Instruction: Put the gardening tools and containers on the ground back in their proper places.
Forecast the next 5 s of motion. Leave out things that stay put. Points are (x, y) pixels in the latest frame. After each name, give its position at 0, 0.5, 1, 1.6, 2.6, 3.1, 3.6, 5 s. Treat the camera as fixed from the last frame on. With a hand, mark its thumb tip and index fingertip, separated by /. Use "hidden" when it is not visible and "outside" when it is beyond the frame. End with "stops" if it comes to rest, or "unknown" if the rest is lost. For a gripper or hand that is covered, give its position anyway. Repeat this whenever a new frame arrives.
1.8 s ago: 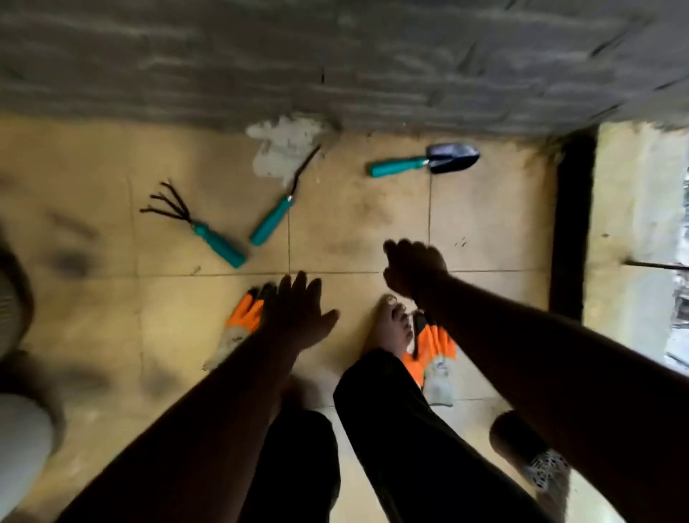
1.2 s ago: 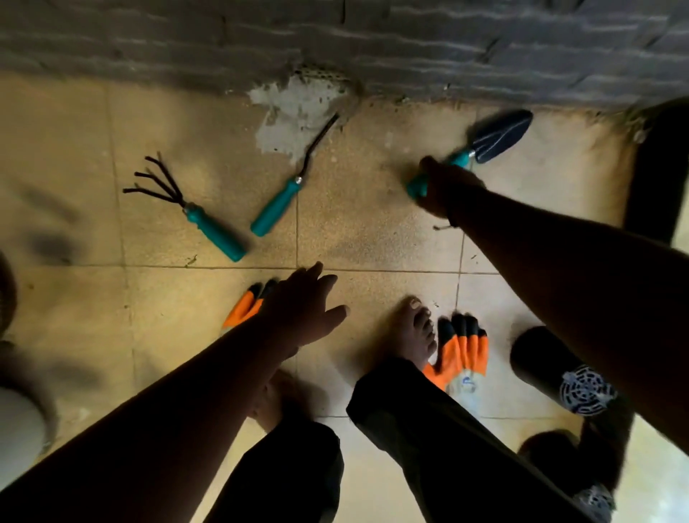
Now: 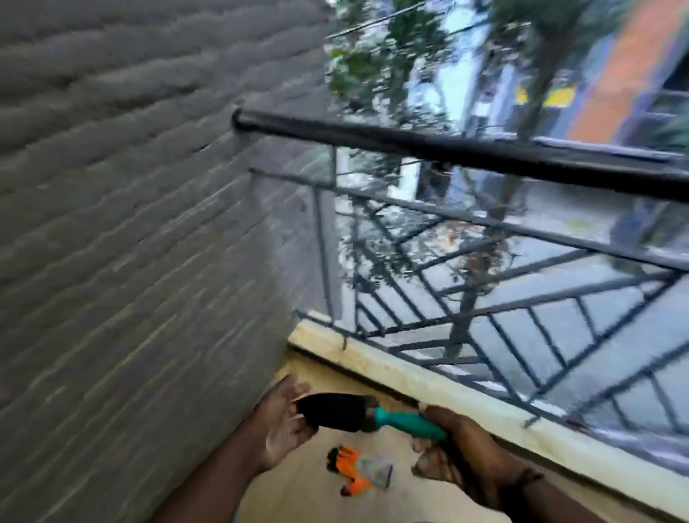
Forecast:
hand trowel with teal handle: (371, 416) outside hidden hidden hidden outside outside outside
left hand: (295, 374)/(314, 391) outside outside unknown
right hand: (419, 414)/(406, 431) outside unknown

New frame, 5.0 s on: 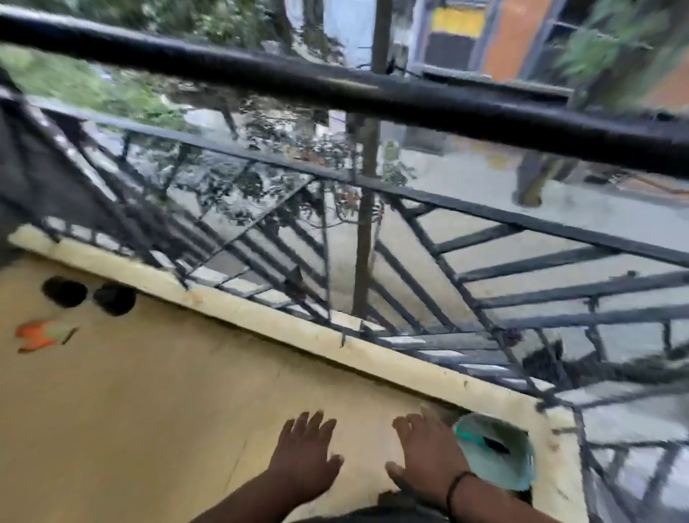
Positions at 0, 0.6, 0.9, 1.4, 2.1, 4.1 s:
left hand: (339, 451)/(331, 411) outside outside outside outside outside
right hand: (383, 464)/(390, 421) outside/(12, 445) outside outside outside outside

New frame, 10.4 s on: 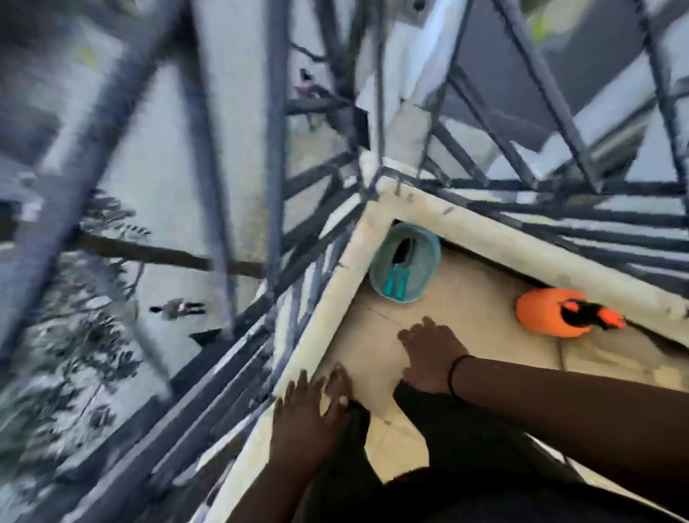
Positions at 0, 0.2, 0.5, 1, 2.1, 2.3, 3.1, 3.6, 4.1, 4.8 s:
left hand: (343, 395)/(322, 376) (325, 463)/(296, 430) outside outside unknown
right hand: (402, 368)/(402, 333) (382, 399)/(376, 345) (368, 514)/(341, 439) outside outside unknown

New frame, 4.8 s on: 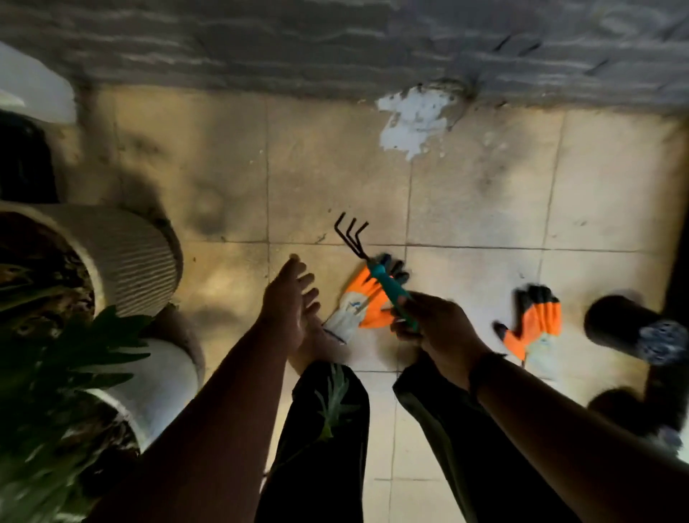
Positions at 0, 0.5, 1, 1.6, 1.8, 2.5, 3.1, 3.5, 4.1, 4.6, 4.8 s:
three-pronged hand cultivator with teal handle: (374, 266) outside hidden hidden hidden hidden outside outside outside outside outside
left hand: (300, 259)/(313, 264) (436, 406)/(484, 402) unknown
right hand: (387, 297)/(390, 297) outside unknown

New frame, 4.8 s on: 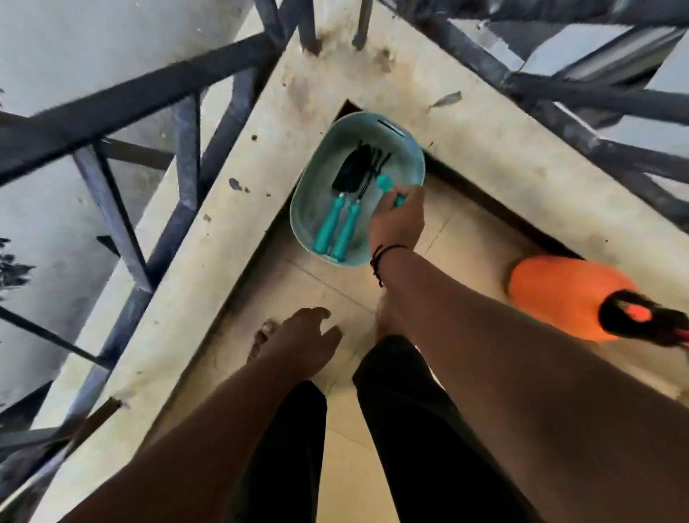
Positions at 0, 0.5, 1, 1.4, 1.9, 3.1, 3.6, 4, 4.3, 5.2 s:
three-pronged hand cultivator with teal handle: (382, 180) (369, 207) (351, 211) (351, 211) hidden hidden hidden hidden hidden hidden
left hand: (341, 324)/(328, 307) (339, 281)/(328, 267) (305, 329)/(292, 303) outside unknown
right hand: (396, 192)/(396, 192) (391, 214)/(393, 214) (331, 282)/(348, 254) (396, 506)/(396, 423) unknown

